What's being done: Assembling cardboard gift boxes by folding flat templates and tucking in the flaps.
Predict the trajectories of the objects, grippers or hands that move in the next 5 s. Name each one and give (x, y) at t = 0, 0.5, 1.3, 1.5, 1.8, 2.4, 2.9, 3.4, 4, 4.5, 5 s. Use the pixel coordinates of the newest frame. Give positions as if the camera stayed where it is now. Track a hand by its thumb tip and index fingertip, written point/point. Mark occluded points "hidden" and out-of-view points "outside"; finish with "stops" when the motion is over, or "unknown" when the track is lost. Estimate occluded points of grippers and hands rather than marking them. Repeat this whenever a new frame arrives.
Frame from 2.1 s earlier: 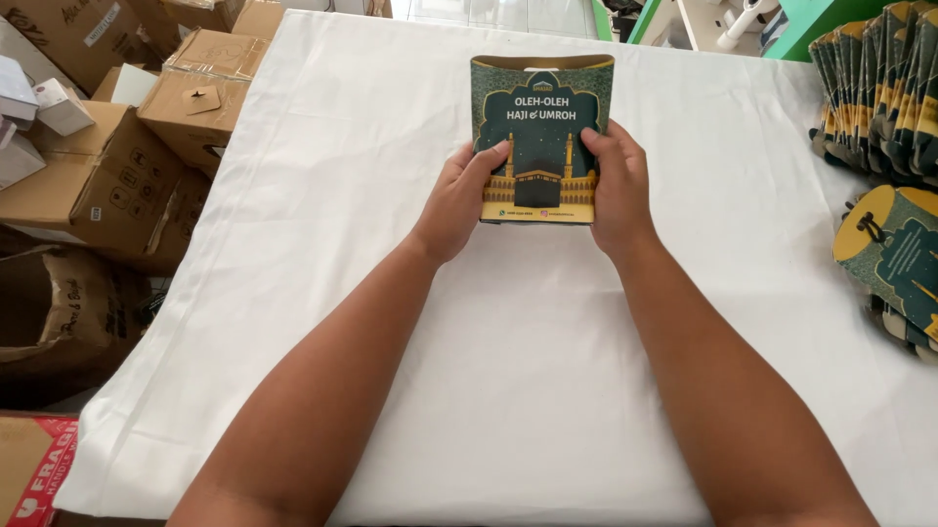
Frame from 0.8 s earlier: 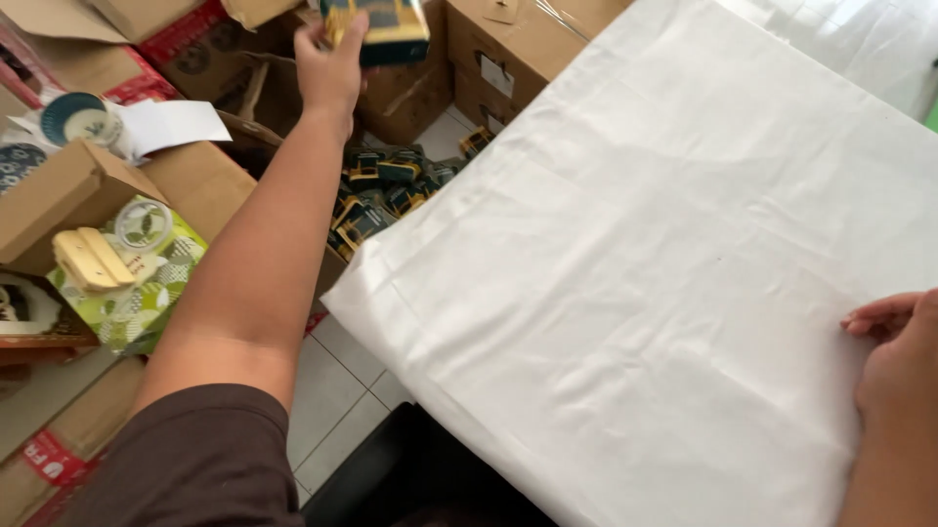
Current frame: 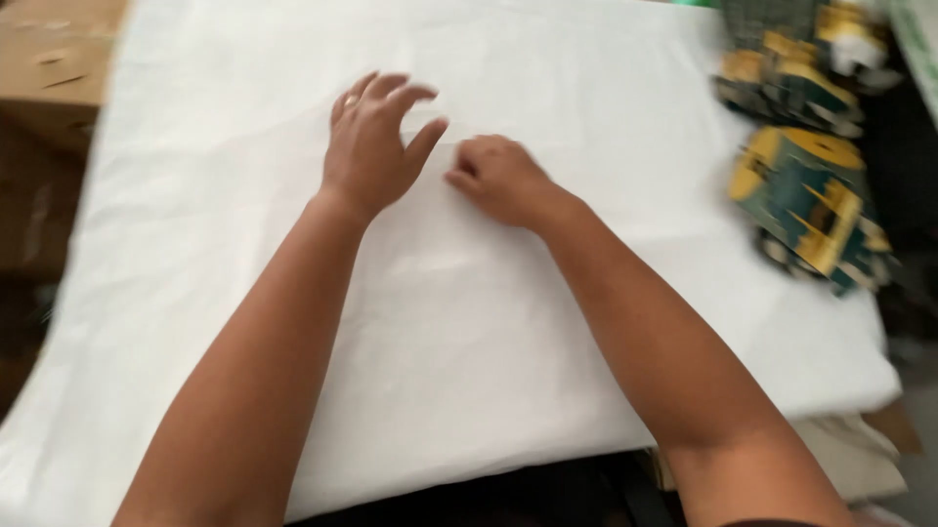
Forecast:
green and yellow cardboard gift box: (803, 202) (830, 143) (540, 62) (356, 140) (346, 130) (370, 52) (369, 98) (324, 69) (171, 114) (289, 151) (334, 190)
left hand: (436, 120)/(427, 93) (432, 150)/(424, 122) (356, 80)/(385, 70) (348, 90)/(375, 91) (353, 86)/(357, 77) (275, 88)/(327, 63) (376, 119)/(354, 82) (345, 118)/(339, 90) (362, 138)/(281, 84) (398, 172)/(351, 111) (446, 263)/(371, 84)
right hand: (448, 171)/(465, 179) (734, 183)/(788, 110) outside (464, 70)/(456, 60) (488, 58)/(450, 89) (469, 76)/(467, 54) (492, 85)/(475, 54) (468, 119)/(460, 101) (406, 120)/(414, 74) (443, 171)/(464, 124) (436, 259)/(428, 88)

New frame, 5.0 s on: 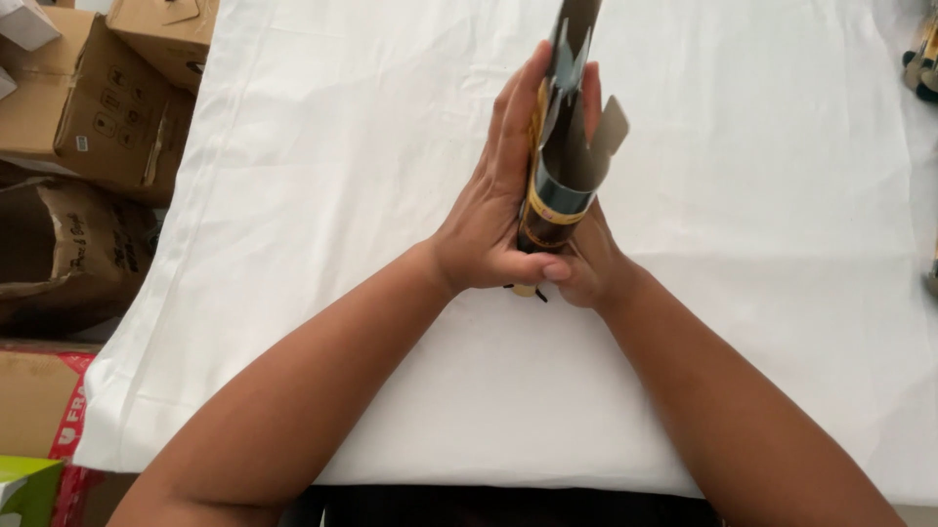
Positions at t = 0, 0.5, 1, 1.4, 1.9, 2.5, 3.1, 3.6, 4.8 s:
green and yellow cardboard gift box: (560, 168) (562, 132) (579, 154) (570, 154) (562, 157) (581, 142) (581, 145) (548, 141) (561, 113)
left hand: (565, 271)/(538, 67) (561, 183)/(481, 51) (531, 193)/(550, 135) (516, 162)/(532, 139) (490, 123)/(515, 91) (530, 217)/(560, 172) (518, 212)/(541, 197) (500, 139)/(441, 27) (566, 192)/(574, 162)
right hand: (559, 264)/(596, 81) (596, 185)/(731, 77) (622, 179)/(610, 118) (610, 174)/(605, 137) (640, 207)/(716, 154) (600, 219)/(604, 170) (589, 222)/(592, 187) (580, 208)/(642, 168) (608, 196)/(633, 181)

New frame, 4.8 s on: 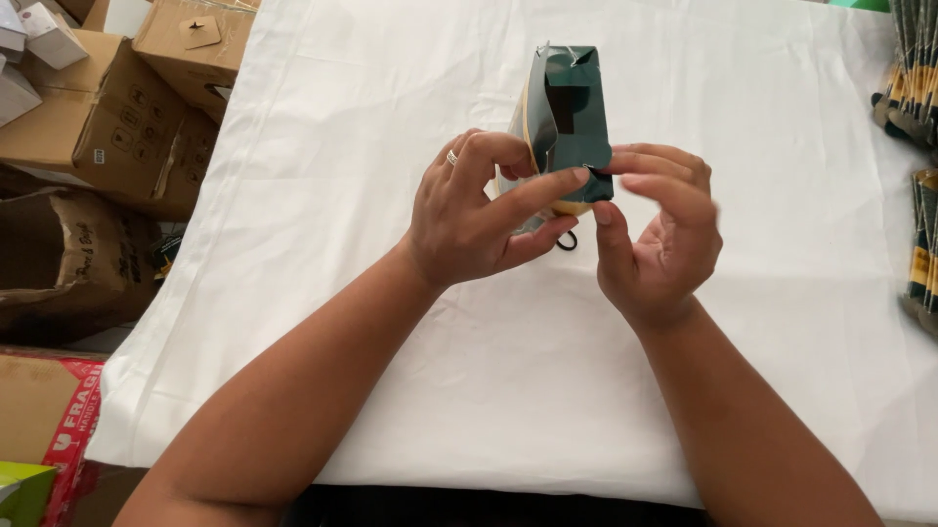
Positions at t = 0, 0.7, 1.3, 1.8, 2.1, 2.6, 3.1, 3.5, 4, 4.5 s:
green and yellow cardboard gift box: (566, 129) (580, 127) (584, 157) (591, 156) (593, 153) (591, 159) (563, 150) (566, 159) stops
left hand: (569, 200)/(576, 172) (568, 206)/(555, 177) (534, 179)/(546, 173) (563, 187)/(552, 168) (560, 190)/(552, 168) (567, 203)/(567, 163) (509, 145)/(544, 112) (543, 171)/(568, 154) (584, 198)/(580, 178) (583, 211)/(576, 186)
right hand: (607, 202)/(629, 189) (588, 197)/(590, 188) (576, 185)/(592, 176) (598, 166)/(595, 171) (597, 176)/(594, 189) (587, 180)/(589, 192) (624, 165)/(602, 133) (595, 165)/(612, 161) (588, 174)/(603, 177) (596, 175)/(614, 186)

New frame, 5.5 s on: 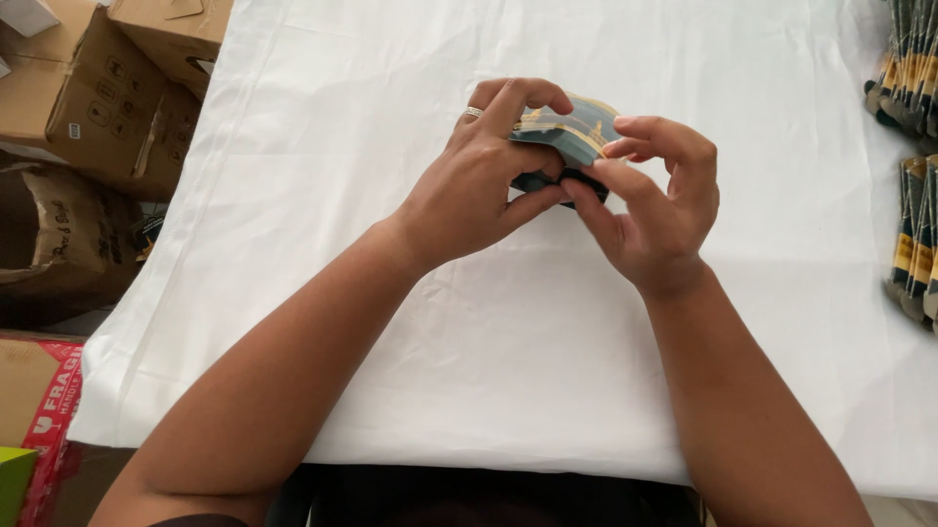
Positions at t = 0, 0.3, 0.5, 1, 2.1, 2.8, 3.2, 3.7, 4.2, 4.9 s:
green and yellow cardboard gift box: (566, 141) (556, 135) (573, 111) (571, 111) (576, 165) (579, 140) (580, 140) (578, 142) (580, 144) (572, 104)
left hand: (576, 186)/(555, 189) (576, 163)/(552, 155) (545, 148)/(538, 80) (518, 111)/(514, 64) (554, 238)/(555, 191) (555, 218)/(558, 186) (547, 206)/(546, 173) (543, 200)/(546, 174) (552, 203)/(556, 181) (577, 178)/(509, 51)
right hand: (578, 173)/(591, 168) (585, 166)/(593, 135) (617, 144)/(644, 100) (608, 144)/(669, 82) (592, 221)/(643, 80) (628, 164)/(642, 116) (608, 160)/(643, 140) (608, 156)/(616, 141) (627, 149)/(614, 145) (588, 160)/(662, 86)

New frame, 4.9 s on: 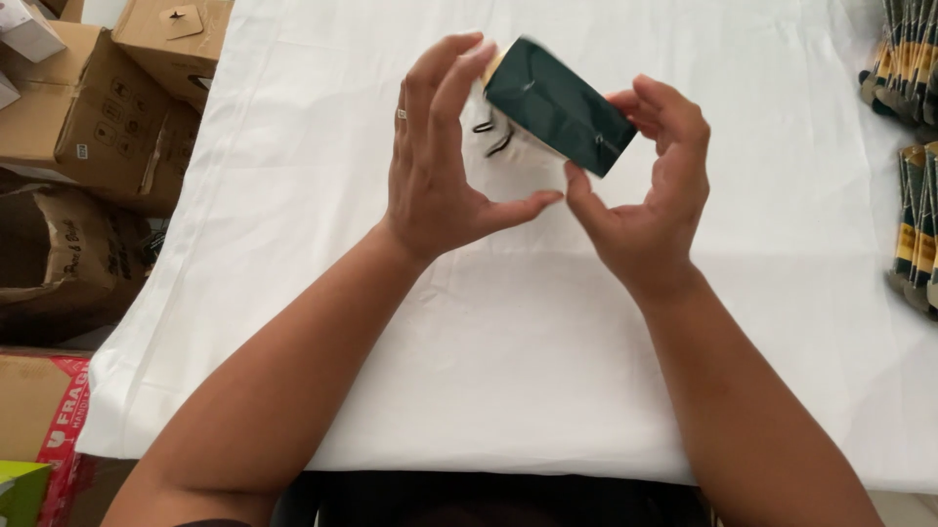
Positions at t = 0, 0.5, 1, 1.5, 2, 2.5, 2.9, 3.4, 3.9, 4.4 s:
green and yellow cardboard gift box: (554, 108) (545, 110) (551, 125) (540, 49) (599, 90) (550, 140) (559, 151) (572, 152) (575, 155) (567, 152)
left hand: (564, 180)/(488, 59) (532, 137)/(516, 89) (522, 146)/(510, 107) (498, 110)/(460, 82) (535, 143)/(477, 70) (565, 209)/(499, 66) (557, 213)/(526, 86) (558, 217)/(537, 97) (560, 212)/(538, 98) (567, 220)/(523, 84)
right hand: (574, 162)/(640, 87) (575, 142)/(618, 94) (584, 151)/(606, 141) (550, 172)/(555, 198) (629, 117)/(652, 74) (624, 152)/(590, 96) (612, 175)/(589, 151) (597, 186)/(582, 192) (921, 109)/(874, 100) (673, 148)/(657, 115)

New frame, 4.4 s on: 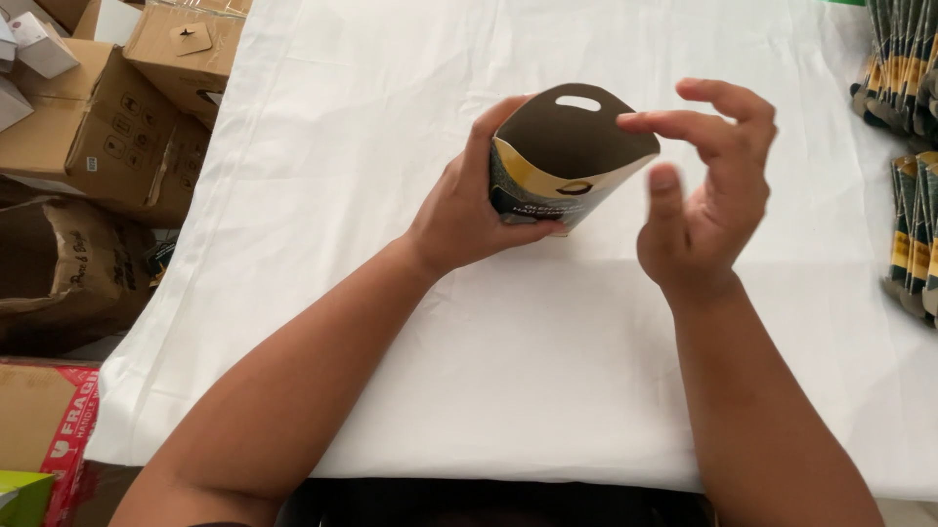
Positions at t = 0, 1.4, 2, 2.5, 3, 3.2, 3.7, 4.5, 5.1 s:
green and yellow cardboard gift box: (564, 164) (548, 170) (533, 150) (544, 166) (536, 151) (543, 155) (550, 170) (544, 174) (570, 195)
left hand: (565, 229)/(521, 99) (510, 149)/(492, 122) (533, 166)/(519, 110) (543, 188)/(531, 135) (499, 142)/(500, 127) (503, 140)/(517, 124) (529, 156)/(521, 160) (560, 228)/(537, 132) (553, 173)/(522, 119)
right hand: (664, 159)/(649, 128) (614, 155)/(635, 127) (572, 186)/(593, 126) (569, 166)/(606, 116) (605, 154)/(587, 122) (602, 158)/(585, 133) (576, 156)/(583, 158) (593, 160)/(589, 177) (722, 146)/(779, 114)

